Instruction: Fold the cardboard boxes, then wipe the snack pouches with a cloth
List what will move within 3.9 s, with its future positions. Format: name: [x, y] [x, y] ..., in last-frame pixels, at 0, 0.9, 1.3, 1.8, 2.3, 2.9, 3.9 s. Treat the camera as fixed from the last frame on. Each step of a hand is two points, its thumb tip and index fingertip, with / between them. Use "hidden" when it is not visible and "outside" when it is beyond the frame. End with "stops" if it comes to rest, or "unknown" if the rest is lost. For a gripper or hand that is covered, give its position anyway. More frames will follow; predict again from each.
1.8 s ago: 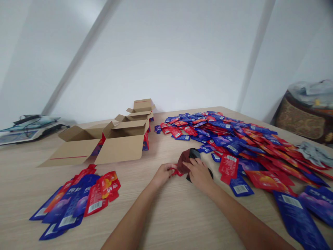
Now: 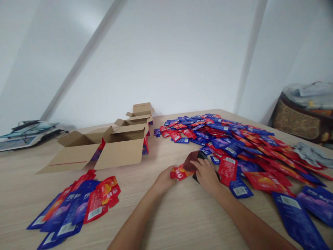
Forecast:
brown and black cloth: [195, 161] [182, 165] [196, 162] [193, 161] [196, 159] [208, 156] [201, 157]
red snack pouch: hidden [172, 185] [174, 172] [152, 175] [114, 186] [116, 188] [116, 188]
blue snack pouch: [206, 151] [206, 151] [206, 151] [206, 151] [206, 151] [198, 151] [188, 170]
right hand: [197, 172]/[189, 163] [190, 177]/[179, 165] [199, 170]/[192, 163] [199, 169]/[191, 162] [199, 164]/[199, 150] [211, 157]/[214, 148] [204, 165]/[198, 158]

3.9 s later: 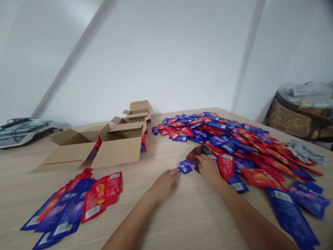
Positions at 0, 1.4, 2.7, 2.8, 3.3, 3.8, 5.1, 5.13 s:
brown and black cloth: [199, 154] [201, 156] [204, 155] [197, 156] [186, 160] [198, 151] [187, 159] [183, 163]
blue snack pouch: [186, 167] [185, 167] [183, 166] [180, 167] [173, 169] [180, 164] [176, 172] [176, 172]
left hand: [177, 180]/[182, 173] [178, 176]/[180, 174] [173, 176]/[175, 176] [174, 176]/[175, 176] [173, 176]/[174, 177] [171, 167]/[173, 172] [173, 171]/[173, 176] [173, 171]/[173, 176]
right hand: [202, 162]/[196, 155] [197, 166]/[189, 159] [200, 166]/[193, 158] [194, 169]/[186, 161] [188, 174]/[178, 170] [201, 160]/[192, 152] [188, 174]/[179, 168] [186, 176]/[177, 171]

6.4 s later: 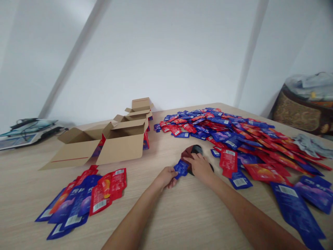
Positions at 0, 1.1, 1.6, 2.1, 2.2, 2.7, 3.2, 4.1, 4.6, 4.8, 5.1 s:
brown and black cloth: [193, 154] [182, 161] [185, 157] [199, 153] [199, 153] [199, 154] [198, 152] [197, 150] [196, 150] [190, 159] [192, 153]
blue snack pouch: [181, 168] hidden [179, 174] [181, 171] [183, 170] [136, 172] [120, 182] stops
blue snack pouch: [183, 135] [183, 135] [183, 135] [183, 135] [183, 135] [183, 135] [183, 135] [183, 137] [183, 155] [178, 151] [186, 162]
left hand: [179, 173]/[177, 178] [177, 172]/[176, 172] [178, 175]/[177, 176] [172, 170]/[170, 171] [178, 172]/[178, 166] [149, 175]/[145, 173] [155, 170]/[153, 167] [186, 148]/[187, 142] [174, 161]/[178, 166] [178, 162]/[179, 156] [186, 172]/[188, 162]
right hand: [193, 164]/[184, 159] [188, 173]/[177, 166] [189, 169]/[180, 163] [200, 161]/[192, 155] [200, 161]/[192, 155] [199, 161]/[192, 155] [198, 160]/[191, 155] [198, 156]/[191, 149] [197, 155]/[191, 149] [192, 161]/[184, 156] [194, 159]/[187, 152]

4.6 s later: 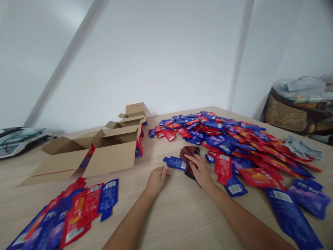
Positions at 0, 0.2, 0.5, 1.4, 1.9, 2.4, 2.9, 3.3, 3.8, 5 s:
brown and black cloth: [190, 157] [184, 168] [186, 160] [193, 158] [185, 171] [182, 169] [180, 167] [180, 165] [182, 163] [180, 170]
blue snack pouch: [176, 163] [171, 160] [179, 170] [185, 174] [190, 160] [182, 166] [173, 181] [172, 179] [170, 174] [167, 172]
left hand: [168, 170]/[172, 175] [172, 170]/[173, 164] [180, 181]/[182, 170] [188, 186]/[183, 171] [184, 187]/[175, 162] [179, 173]/[178, 167] [173, 175]/[174, 171] [172, 172]/[170, 170] [170, 172]/[168, 169] [171, 175]/[173, 170]
right hand: [192, 163]/[185, 156] [186, 169]/[178, 164] [187, 167]/[180, 160] [192, 166]/[186, 159] [186, 178]/[180, 182] unknown

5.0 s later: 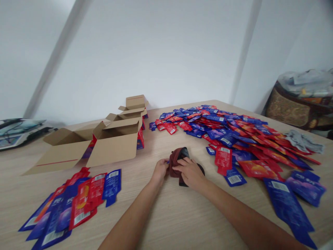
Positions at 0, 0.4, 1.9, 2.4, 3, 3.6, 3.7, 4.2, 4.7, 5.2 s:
brown and black cloth: [181, 160] [188, 154] [189, 153] [187, 151] [186, 150] [191, 149] [192, 149] [182, 158] [181, 148] [188, 149]
blue snack pouch: [169, 162] [176, 167] [101, 177] [114, 182] stops
red snack pouch: [171, 128] [171, 128] [171, 128] [171, 128] [171, 126] [178, 154] [181, 157] [179, 159] stops
left hand: [173, 165]/[174, 161] [173, 166]/[174, 164] [122, 178]/[118, 184] [174, 155]/[170, 148] [177, 136]/[175, 132] [171, 159]/[174, 159] [172, 163]/[175, 164] [186, 179]/[186, 176] [187, 177]/[188, 166] [185, 176]/[184, 165]
right hand: [182, 173]/[171, 170] [191, 165]/[180, 160] [192, 161]/[184, 154] [191, 159]/[183, 151] [191, 158]/[183, 150] [195, 156]/[188, 147] [196, 156]/[190, 147] [189, 163]/[178, 160] [180, 155]/[175, 155] [188, 156]/[181, 150]

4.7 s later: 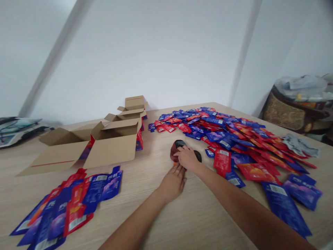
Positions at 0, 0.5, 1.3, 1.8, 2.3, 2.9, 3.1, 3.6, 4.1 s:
brown and black cloth: [180, 150] [188, 150] [193, 154] [188, 154] [184, 162] [177, 161] [176, 171] [185, 154] [190, 153]
red snack pouch: [176, 163] [178, 163] [171, 158] [178, 170] [175, 170] [168, 171] [172, 153] [175, 166] [171, 163]
left hand: [186, 180]/[187, 168] [184, 178]/[183, 167] [168, 158]/[171, 164] [178, 172]/[181, 167] [179, 171]/[180, 166] [172, 163]/[176, 161] [167, 159]/[176, 160] [176, 172]/[179, 165] [170, 163]/[170, 164]
right hand: [179, 157]/[174, 157] [188, 158]/[181, 152] [198, 158]/[191, 149] [188, 162]/[181, 158] [189, 168]/[181, 172] [184, 170]/[172, 160] [183, 175]/[170, 179] [190, 164]/[179, 158] [193, 159]/[186, 154]

